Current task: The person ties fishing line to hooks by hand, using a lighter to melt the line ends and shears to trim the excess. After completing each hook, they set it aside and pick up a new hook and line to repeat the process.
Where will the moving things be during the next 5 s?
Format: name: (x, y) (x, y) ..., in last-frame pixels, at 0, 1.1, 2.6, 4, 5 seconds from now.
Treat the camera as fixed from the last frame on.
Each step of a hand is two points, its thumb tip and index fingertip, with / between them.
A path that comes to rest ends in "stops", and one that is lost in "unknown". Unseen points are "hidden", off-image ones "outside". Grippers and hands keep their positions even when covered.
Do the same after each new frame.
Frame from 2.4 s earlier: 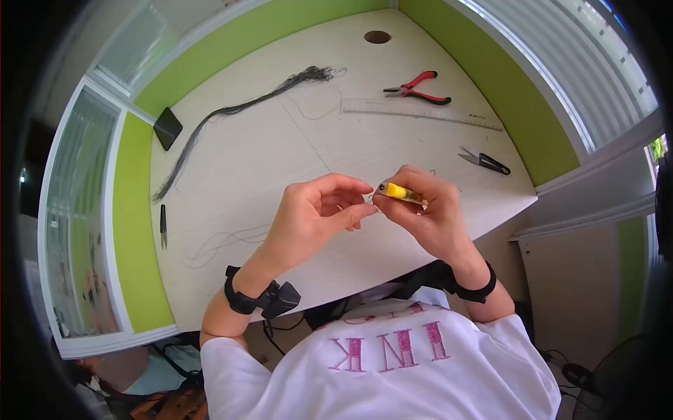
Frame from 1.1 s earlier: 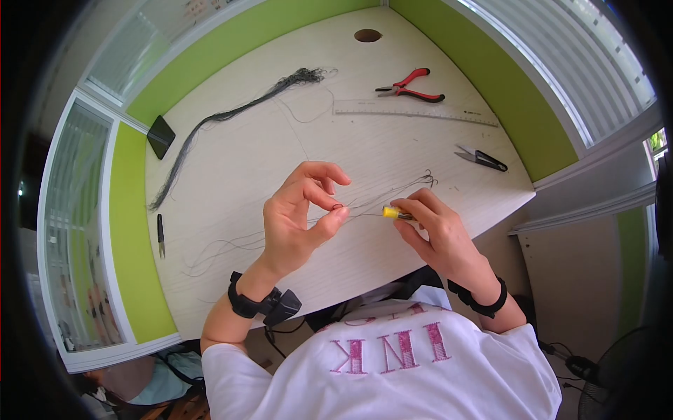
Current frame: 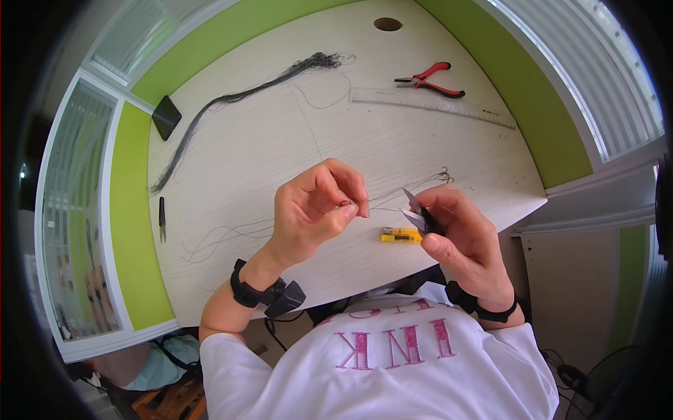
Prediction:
black thread snips: (425, 217) (389, 221) (385, 223) (503, 160) (514, 158)
fishing hook with line: (346, 204) (366, 208) (368, 207) (372, 192) (383, 201)
left hand: (351, 211)/(337, 213) (364, 215)/(359, 212) (361, 212)/(353, 214) (366, 202)/(374, 197) (373, 206)/(380, 203)
right hand: (423, 241)/(417, 206) (396, 227)/(386, 226) (400, 214)/(385, 236) (501, 165)/(510, 154) (400, 204)/(408, 201)

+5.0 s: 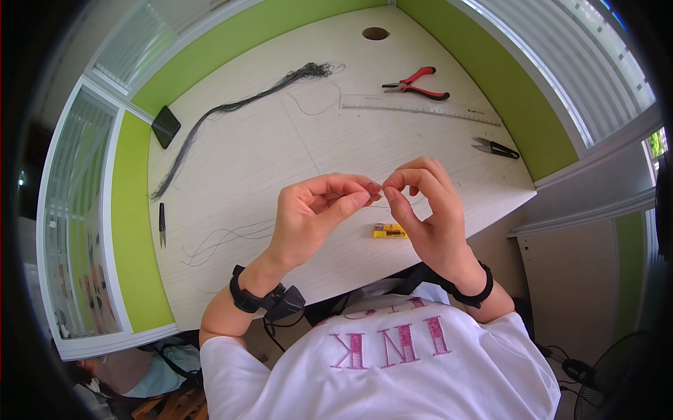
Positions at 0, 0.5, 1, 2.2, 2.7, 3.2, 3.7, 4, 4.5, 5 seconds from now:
yellow lighter: (393, 231) (393, 231) (393, 231) (395, 223) (402, 187) (396, 188) (393, 192) (399, 190) (384, 205) (378, 209)
fishing hook with line: (371, 193) (368, 195) (369, 194) (351, 183) (359, 194) (361, 196) (358, 196) (349, 192) (349, 196) (352, 197)
left hand: (362, 197)/(369, 195) (362, 202)/(366, 196) (361, 203)/(363, 194) (347, 192)/(351, 183) (352, 199)/(353, 189) (355, 202)/(355, 192) (354, 205)/(355, 196) (348, 199)/(346, 192) (349, 203)/(344, 197) (351, 205)/(349, 200)
right hand: (387, 196)/(394, 191) (378, 198)/(385, 192) (380, 195)/(387, 189) (395, 231)/(397, 218) (372, 194)/(375, 191) (371, 193)/(375, 193) (369, 197)/(375, 195) (384, 187)/(379, 199) (386, 178)/(390, 223) (382, 182)/(386, 226)

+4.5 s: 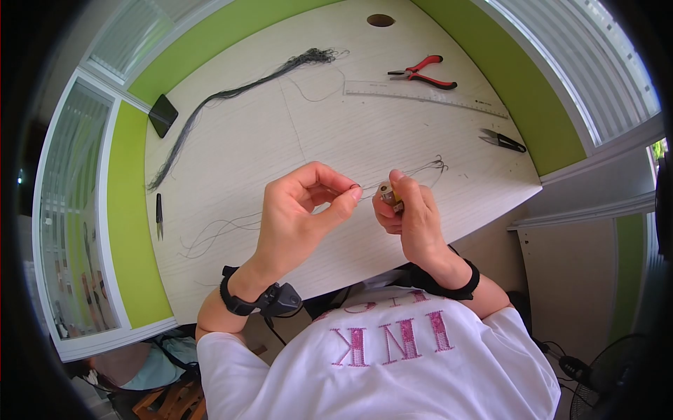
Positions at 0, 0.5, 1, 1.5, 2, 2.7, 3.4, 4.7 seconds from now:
yellow lighter: (392, 197) (386, 201) (406, 186) (408, 179) (394, 202) (403, 189) (416, 210) (412, 219)
fishing hook with line: (355, 187) (359, 188) (362, 192) (361, 191) (360, 190) (364, 191) (366, 195) (367, 203)
right hand: (394, 169)/(397, 215) (389, 172)/(393, 218) (413, 165)/(389, 204) (381, 181)/(381, 191) (396, 180)/(401, 217) (402, 180)/(384, 202) (383, 193)/(387, 181) (386, 211)/(382, 195)

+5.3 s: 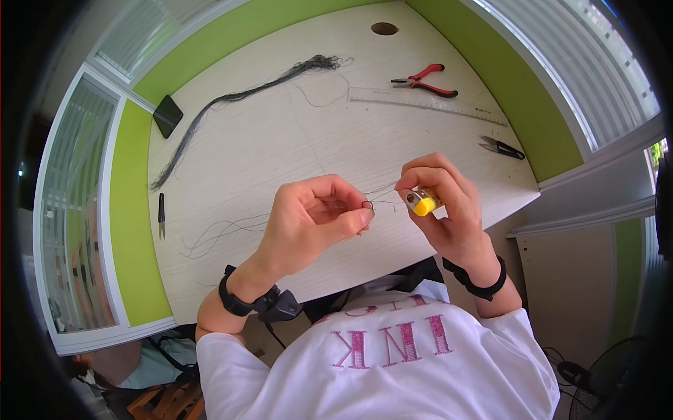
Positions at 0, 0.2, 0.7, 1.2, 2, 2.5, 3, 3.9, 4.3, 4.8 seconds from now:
yellow lighter: (423, 202) (425, 190) (424, 189) (419, 193) (417, 190) (438, 219) (426, 222) (438, 214) (429, 226) (429, 173)
fishing hook with line: (368, 206) (380, 203) (384, 208) (386, 216) (382, 221) (381, 213) (381, 217) (384, 228) (385, 228) (380, 214)
left hand: (367, 221)/(367, 214) (367, 214)/(367, 208) (366, 210)/(374, 206) (366, 215)/(376, 212) (373, 231)/(372, 225) (372, 218)/(374, 218) (376, 225)/(378, 221) (378, 238)/(375, 236) (380, 237)/(383, 234) (377, 229)/(380, 224)
right hand: (399, 201)/(408, 184) (401, 197)/(397, 195) (398, 203)/(393, 202) (394, 210)/(393, 208) (405, 224)/(398, 227) (402, 223)/(401, 208) (402, 229)/(396, 211) (406, 234)/(404, 226) (401, 233)/(401, 226) (419, 183)/(422, 171)

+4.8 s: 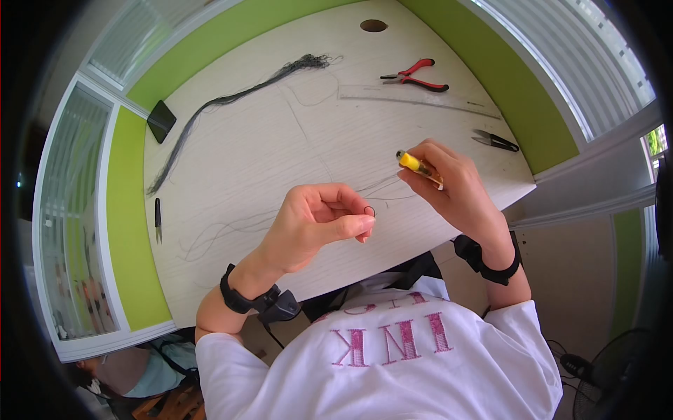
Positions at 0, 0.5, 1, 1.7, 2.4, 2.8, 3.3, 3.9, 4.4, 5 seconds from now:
yellow lighter: (419, 168) (416, 143) stops
fishing hook with line: (369, 211) (371, 206) (381, 211) (374, 210) (376, 212) (375, 212) (374, 214) (410, 196) (437, 174) (432, 169)
left hand: (367, 227)/(370, 221) (364, 215)/(370, 210) stops
right hand: (410, 178)/(412, 166) (401, 200)/(390, 182) (396, 210)/(397, 204) (391, 210)/(392, 204) (394, 212)/(394, 210) (394, 213)/(397, 210) (393, 214)/(393, 212) (429, 196)/(428, 196) (448, 177)/(448, 177) (444, 168)/(442, 164)

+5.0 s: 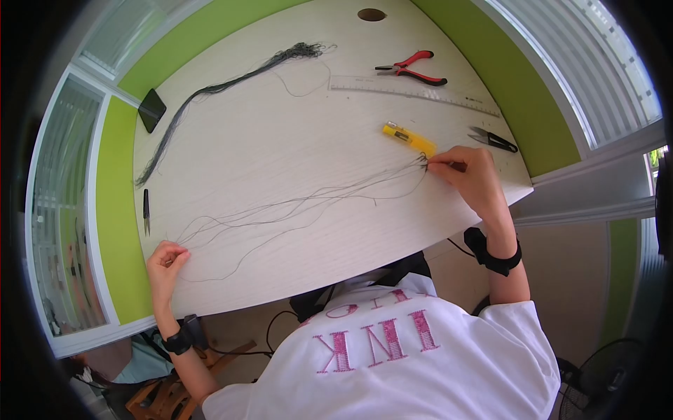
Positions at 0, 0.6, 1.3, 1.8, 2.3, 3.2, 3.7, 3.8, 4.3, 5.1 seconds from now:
fishing hook with line: hidden hidden hidden hidden hidden hidden (288, 63) (289, 63) (382, 127) (375, 187)
left hand: (186, 257)/(182, 253) (199, 149)/(197, 145) (304, 41)/(301, 46) (280, 88)/(275, 84) (302, 72)/(296, 71) (292, 60)/(288, 63) (288, 61)/(283, 63) (286, 59)/(281, 61) (366, 132)/(362, 127) (367, 186)/(372, 179)
right hand: (437, 166)/(436, 162) (437, 156)/(437, 160) (446, 156)/(444, 161) (446, 159)/(444, 164) (444, 161)/(442, 164) (442, 161)/(441, 164) (442, 161)/(441, 165) (443, 161)/(442, 165) (428, 158)/(424, 152) (385, 175)/(383, 170)

